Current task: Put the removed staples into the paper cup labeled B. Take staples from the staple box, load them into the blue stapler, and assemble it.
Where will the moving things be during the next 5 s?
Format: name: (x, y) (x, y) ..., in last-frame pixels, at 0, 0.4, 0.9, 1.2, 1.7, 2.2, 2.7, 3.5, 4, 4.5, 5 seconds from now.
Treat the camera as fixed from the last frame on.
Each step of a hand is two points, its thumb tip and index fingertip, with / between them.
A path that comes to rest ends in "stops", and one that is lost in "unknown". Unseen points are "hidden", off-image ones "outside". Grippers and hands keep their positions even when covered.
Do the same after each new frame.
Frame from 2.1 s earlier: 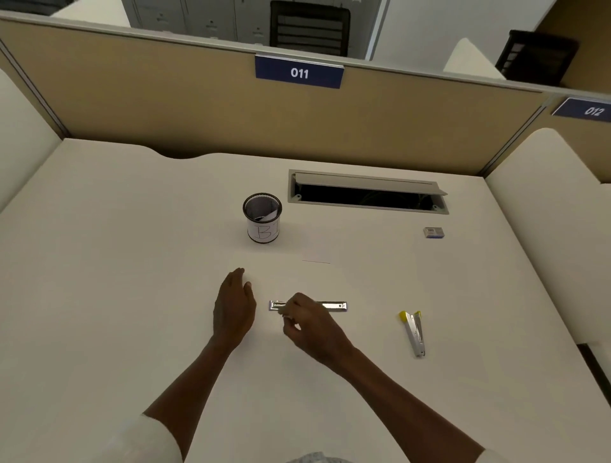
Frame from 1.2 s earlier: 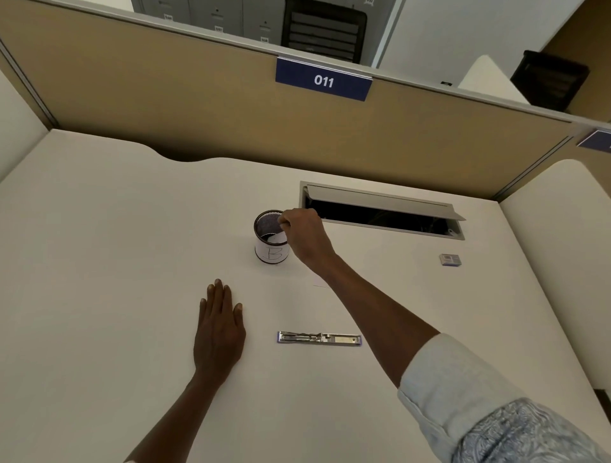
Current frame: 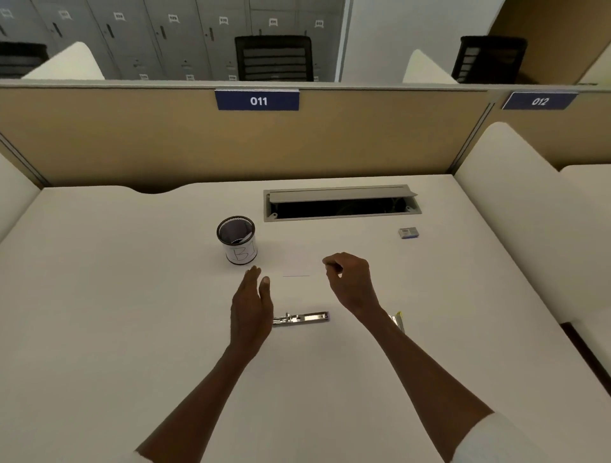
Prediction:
small staple box: (409, 233) (409, 233) (409, 233) (408, 233) (403, 233) (391, 247) (393, 251) (383, 250) (379, 247) stops
left hand: (264, 281)/(258, 270) (348, 263)/(340, 254) (384, 244)/(379, 240) (383, 244)/(379, 241) (381, 238)/(382, 241) (384, 245)/(392, 251) (389, 250)/(399, 255) (380, 250)/(386, 251) (376, 250)/(378, 246) (375, 249)/(377, 243) (373, 250)/(371, 243)
right hand: (334, 264)/(325, 263) (400, 262)/(391, 259) (419, 241)/(421, 238) (404, 234)/(414, 229) (399, 237)/(407, 230) (393, 254)/(396, 236) (397, 249)/(399, 243) (391, 246)/(390, 239) (389, 259)/(388, 252) (392, 258)/(397, 258) (387, 250)/(392, 251)

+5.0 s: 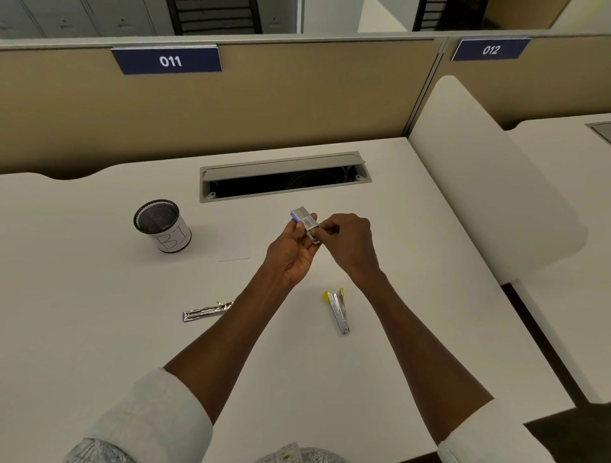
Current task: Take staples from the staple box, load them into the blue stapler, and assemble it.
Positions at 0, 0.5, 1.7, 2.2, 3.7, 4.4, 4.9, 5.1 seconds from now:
small staple box: (305, 221) (305, 221) (306, 220) (309, 222) (309, 218) (322, 220) (331, 230) (341, 219)
left hand: (302, 228)/(303, 219) (301, 229)/(303, 221) (305, 226)/(308, 218) (305, 229)/(307, 219) (305, 222)/(310, 218) (317, 225)/(328, 227) (320, 231)/(334, 238) (320, 230)/(333, 236)
right hand: (314, 227)/(320, 228) (315, 226)/(321, 237) (313, 221)/(319, 221) (323, 220)/(325, 220) (321, 226)/(323, 226) (329, 226)/(336, 219) (326, 244)/(336, 221) (332, 227)/(350, 217)

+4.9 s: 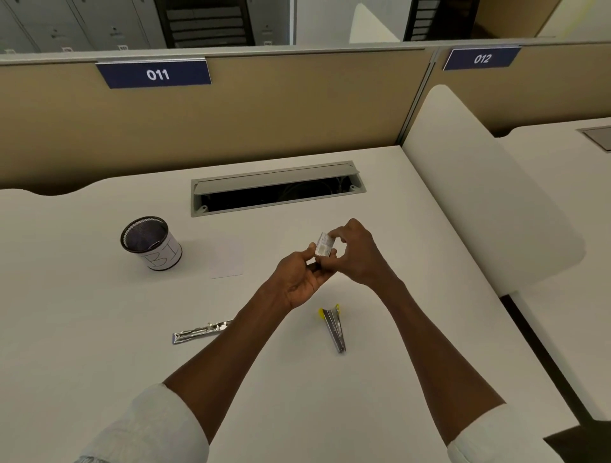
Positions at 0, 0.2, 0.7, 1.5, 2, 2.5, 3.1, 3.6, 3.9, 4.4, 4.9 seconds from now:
blue and silver stapler: (203, 331) (203, 331) (203, 331) (203, 331) (203, 331) (208, 330) (208, 317) (208, 324) (209, 320) (225, 314) (225, 307)
small staple box: (325, 245) (335, 233) (357, 209) stops
left hand: (313, 246)/(328, 253) (314, 245)/(327, 251) (316, 244)/(324, 248) (317, 245)/(327, 250) (247, 268)/(257, 267) (192, 325)/(201, 308) (209, 324)/(220, 319) (223, 318)/(232, 322) (221, 313)/(231, 311) (237, 304)/(248, 301) (237, 299)/(247, 296)
right hand: (320, 260)/(329, 235) (325, 241)/(344, 230) (347, 210)/(368, 212) (364, 206)/(373, 211) (306, 267)/(306, 274) (222, 330)/(234, 315) (220, 316)/(223, 327) (228, 311)/(229, 316) (250, 304)/(244, 297) (255, 298)/(250, 293) (259, 299)/(253, 292)

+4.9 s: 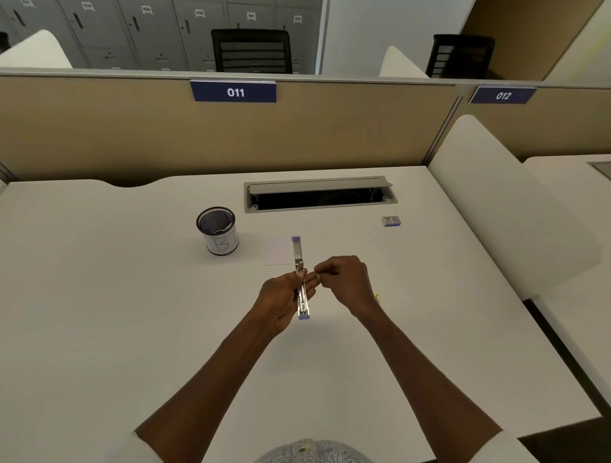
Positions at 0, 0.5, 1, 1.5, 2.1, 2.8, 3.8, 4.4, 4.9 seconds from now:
blue and silver stapler: (301, 277) (294, 267) (290, 267) (297, 266) (302, 263) (304, 265) (300, 258) stops
left hand: (303, 276)/(310, 274) (305, 271)/(306, 265) (305, 271)/(307, 270) (302, 270)/(308, 268) (304, 266)/(311, 263) (304, 263)/(312, 262) (300, 256)/(310, 257) (299, 263)/(309, 267) (290, 264)/(296, 266)
right hand: (323, 276)/(317, 271) (320, 268)/(314, 259) (312, 274)/(306, 269) (316, 276)/(306, 272) (336, 273)/(318, 277) (312, 250)/(308, 250) (319, 232)/(318, 227) (316, 231)/(318, 227) (304, 256)/(304, 250)

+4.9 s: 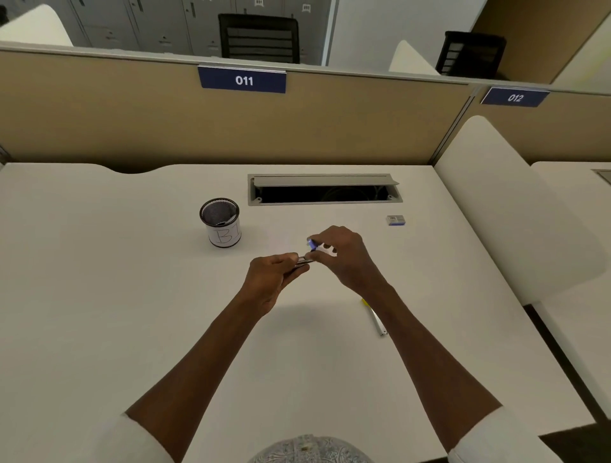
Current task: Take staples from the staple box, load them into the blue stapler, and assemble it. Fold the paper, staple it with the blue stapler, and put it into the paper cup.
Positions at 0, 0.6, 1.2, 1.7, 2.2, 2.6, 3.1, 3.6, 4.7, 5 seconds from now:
blue and silver stapler: (307, 255) (305, 256) (304, 258) (295, 278) (290, 305) (285, 306) (281, 308) (281, 316) stops
left hand: (296, 260)/(301, 262) (291, 239)/(300, 240) (296, 245)/(297, 238) (294, 251)/(295, 260) (256, 289)/(263, 288) (240, 296)/(243, 284) (242, 300)/(240, 281) (250, 276)/(251, 260) (268, 261)/(270, 249) (264, 238)/(266, 241)
right hand: (311, 252)/(311, 246) (298, 264)/(305, 238) (295, 257)/(298, 252) (291, 270)/(287, 275) (286, 314)/(297, 314) (280, 314)/(290, 313) (271, 302)/(290, 307) (289, 250)/(291, 243) (285, 244)/(291, 230) (288, 236)/(298, 228)

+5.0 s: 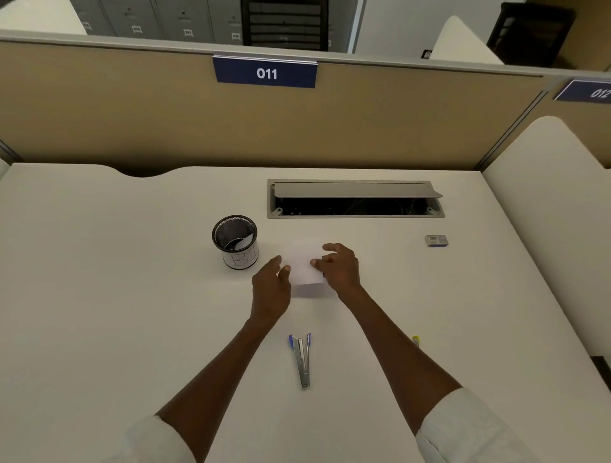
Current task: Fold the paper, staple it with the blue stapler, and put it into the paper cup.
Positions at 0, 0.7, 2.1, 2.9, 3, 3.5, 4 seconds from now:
small white paper: (304, 263) (320, 293) (325, 310) (334, 317) (335, 319) (320, 310) (335, 318)
left hand: (284, 267)/(286, 269) (300, 287)/(303, 279) (317, 297)/(295, 265) (321, 285)/(299, 262) (321, 284)/(296, 261) (311, 281)/(275, 259) (325, 284)/(291, 258)
right hand: (312, 263)/(323, 251) (338, 281)/(331, 274) (335, 288)/(335, 275) (331, 283)/(332, 267) (330, 285)/(332, 269) (371, 270)/(374, 256) (334, 287)/(333, 275)

